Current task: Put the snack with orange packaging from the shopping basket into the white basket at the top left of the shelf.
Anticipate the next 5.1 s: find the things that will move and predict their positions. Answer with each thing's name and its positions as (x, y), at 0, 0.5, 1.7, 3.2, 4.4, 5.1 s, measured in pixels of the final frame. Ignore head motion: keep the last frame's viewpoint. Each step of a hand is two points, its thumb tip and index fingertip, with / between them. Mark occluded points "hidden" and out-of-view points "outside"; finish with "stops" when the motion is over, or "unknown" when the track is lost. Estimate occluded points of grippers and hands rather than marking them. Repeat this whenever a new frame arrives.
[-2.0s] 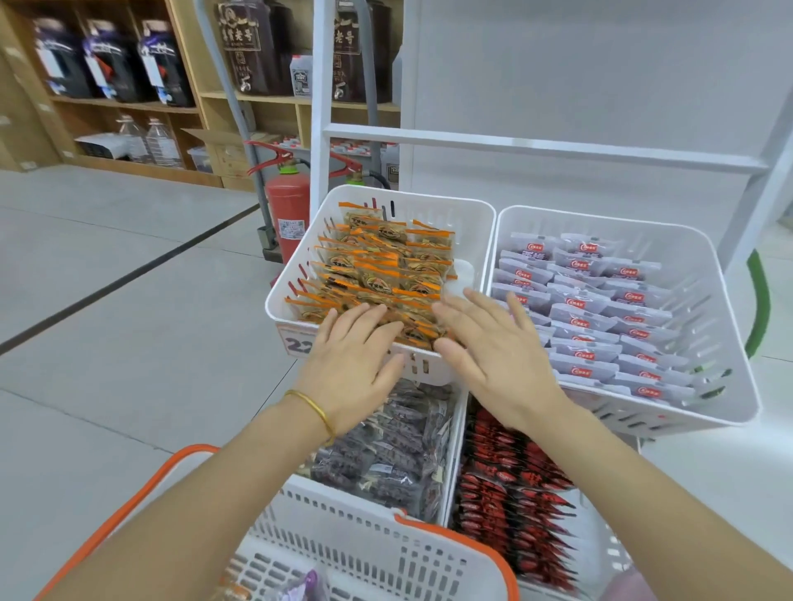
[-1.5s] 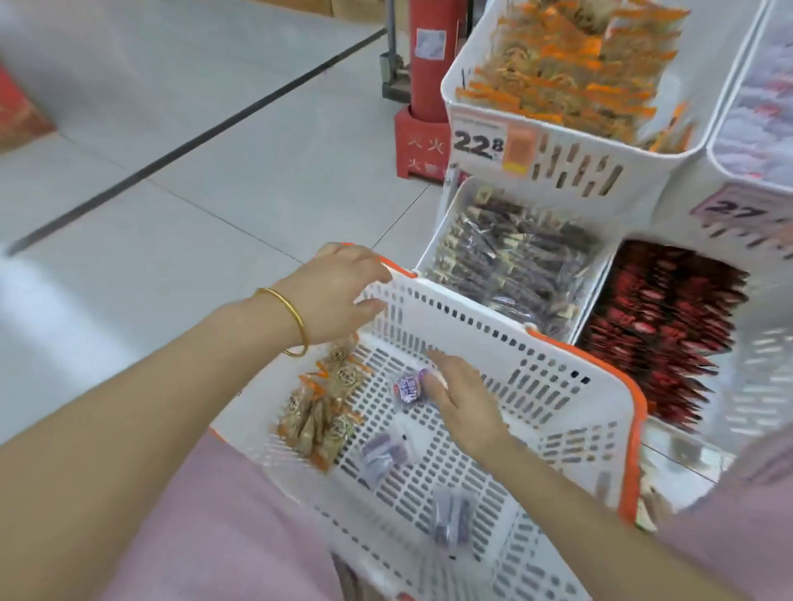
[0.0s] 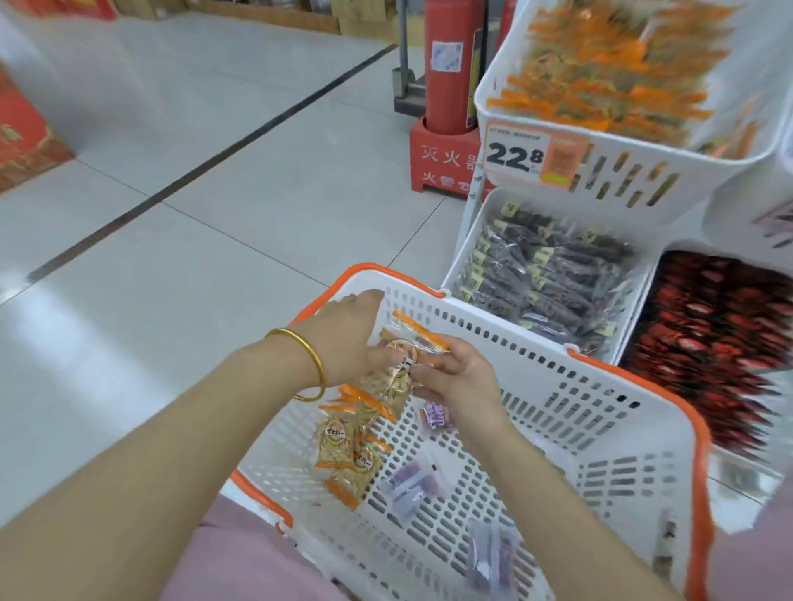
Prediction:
orange-edged snack packets: (394, 369) (774, 185) outside hidden hidden hidden
orange-edged snack packets: hidden hidden hidden hidden (405, 402) (344, 401)
left hand: (405, 352)/(385, 292) (666, 225)/(647, 195) (674, 111)/(765, 7) (678, 89)/(674, 44) (497, 229)/(480, 208) (310, 396)/(313, 365)
right hand: (411, 372)/(415, 343) (713, 157)/(679, 138) outside (785, 27)/(737, 45) (598, 140)/(574, 132) (341, 411)/(353, 414)

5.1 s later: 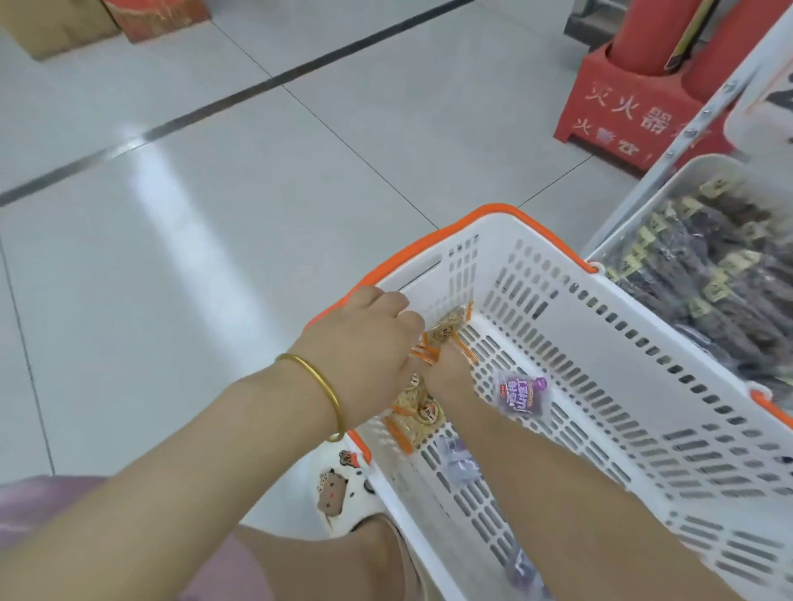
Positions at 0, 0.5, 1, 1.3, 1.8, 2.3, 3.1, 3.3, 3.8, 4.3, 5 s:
orange-edged snack packets: (428, 352) (708, 349) hidden hidden hidden hidden hidden hidden hidden hidden hidden
orange-edged snack packets: hidden (438, 356) (438, 356) (438, 356) (438, 356) (438, 356) (438, 356) (438, 356) (438, 356) (434, 369) (426, 429)
left hand: (420, 341)/(427, 306) (654, 370)/(597, 291) outside outside outside outside outside (520, 276)/(528, 244) (395, 382)/(394, 364) (399, 386)/(404, 361) (416, 373)/(426, 342)
right hand: (414, 359)/(426, 366) (655, 312)/(641, 304) outside unknown

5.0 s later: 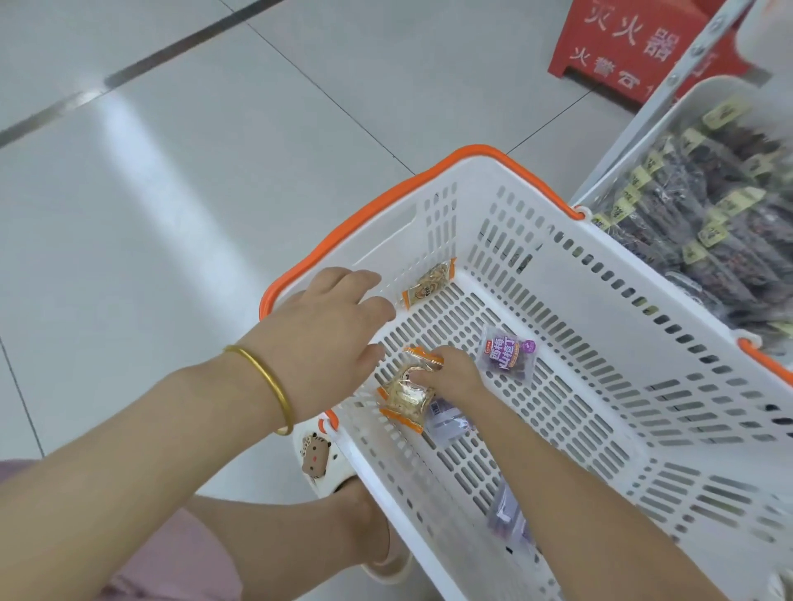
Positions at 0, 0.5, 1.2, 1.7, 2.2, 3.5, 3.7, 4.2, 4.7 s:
orange-edged snack packets: (413, 388) (616, 299) hidden hidden hidden outside hidden hidden hidden
left hand: (385, 334)/(399, 301) (684, 348)/(624, 248) unknown
right hand: (410, 374)/(422, 364) (648, 294)/(656, 269) unknown

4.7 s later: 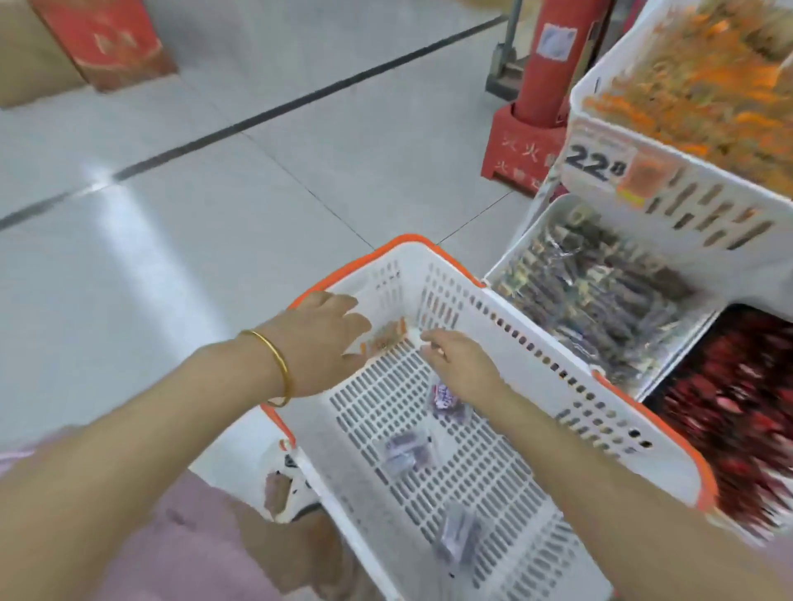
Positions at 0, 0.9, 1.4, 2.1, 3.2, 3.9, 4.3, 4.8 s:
orange-edged snack packet: (385, 337) (413, 300) outside outside hidden hidden hidden hidden
purple snack packet: (457, 535) (457, 535) hidden hidden (453, 543) (441, 444) (566, 426) outside
purple snack packet: (446, 400) (446, 400) (446, 400) (446, 400) (446, 400) (449, 416) (545, 369) (609, 352)
left hand: (367, 349)/(375, 312) (407, 322)/(379, 258) (736, 189)/(729, 64) (756, 94)/(780, 34) (423, 437)/(427, 406) (409, 439)/(416, 414) (514, 349)/(513, 379) (597, 326)/(616, 338)
right hand: (420, 345)/(418, 333) (435, 314)/(433, 324) (745, 152)/(757, 109) outside (453, 556)/(470, 526) (435, 446)/(458, 445) (532, 403)/(548, 400) (724, 329)/(755, 294)

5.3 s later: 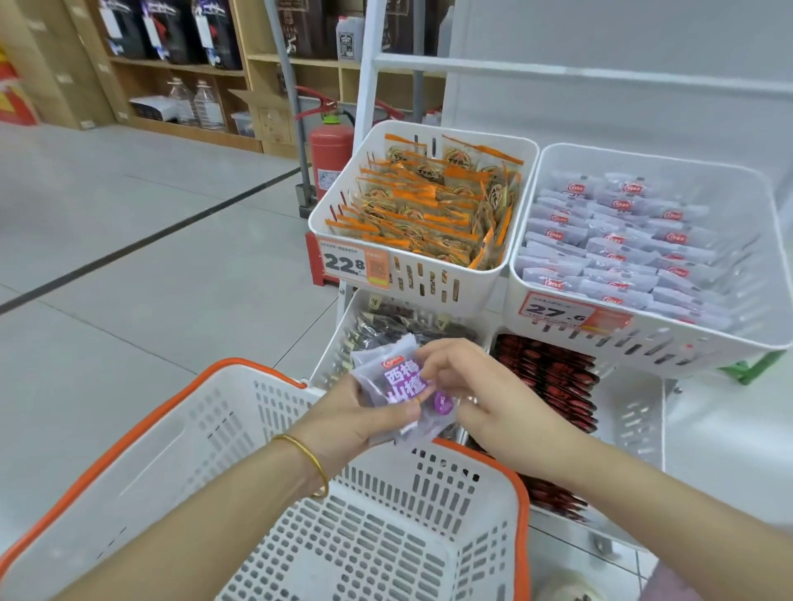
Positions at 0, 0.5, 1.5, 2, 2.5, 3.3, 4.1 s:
purple snack packet: (390, 378) (551, 351) outside outside outside outside hidden
purple snack packet: (424, 406) (586, 298) outside outside (773, 314) hidden (744, 326)
left hand: (424, 412)/(422, 365) (537, 386)/(537, 316) (687, 267)/(714, 235) (725, 299)/(768, 259) (721, 310)/(753, 272) (777, 320)/(771, 278) (713, 297)/(698, 254)
right hand: (461, 405)/(418, 378) (547, 387)/(533, 266) outside outside outside outside (742, 257)/(761, 233)

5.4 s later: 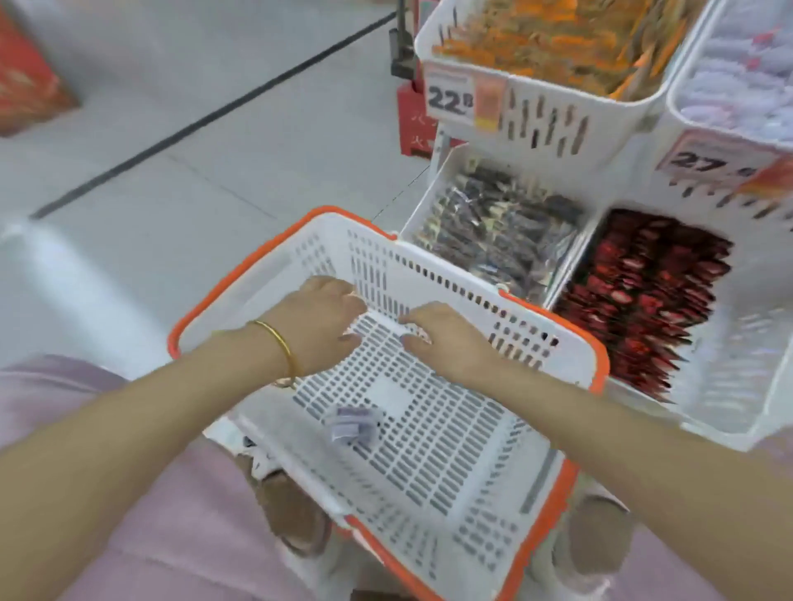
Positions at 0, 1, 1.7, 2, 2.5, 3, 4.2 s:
purple snack packet: (353, 425) (399, 330) outside outside outside outside hidden
left hand: (369, 329)/(371, 300) (398, 319)/(378, 285) outside outside outside outside outside
right hand: (403, 333)/(401, 315) (421, 305)/(383, 324) outside outside outside outside outside

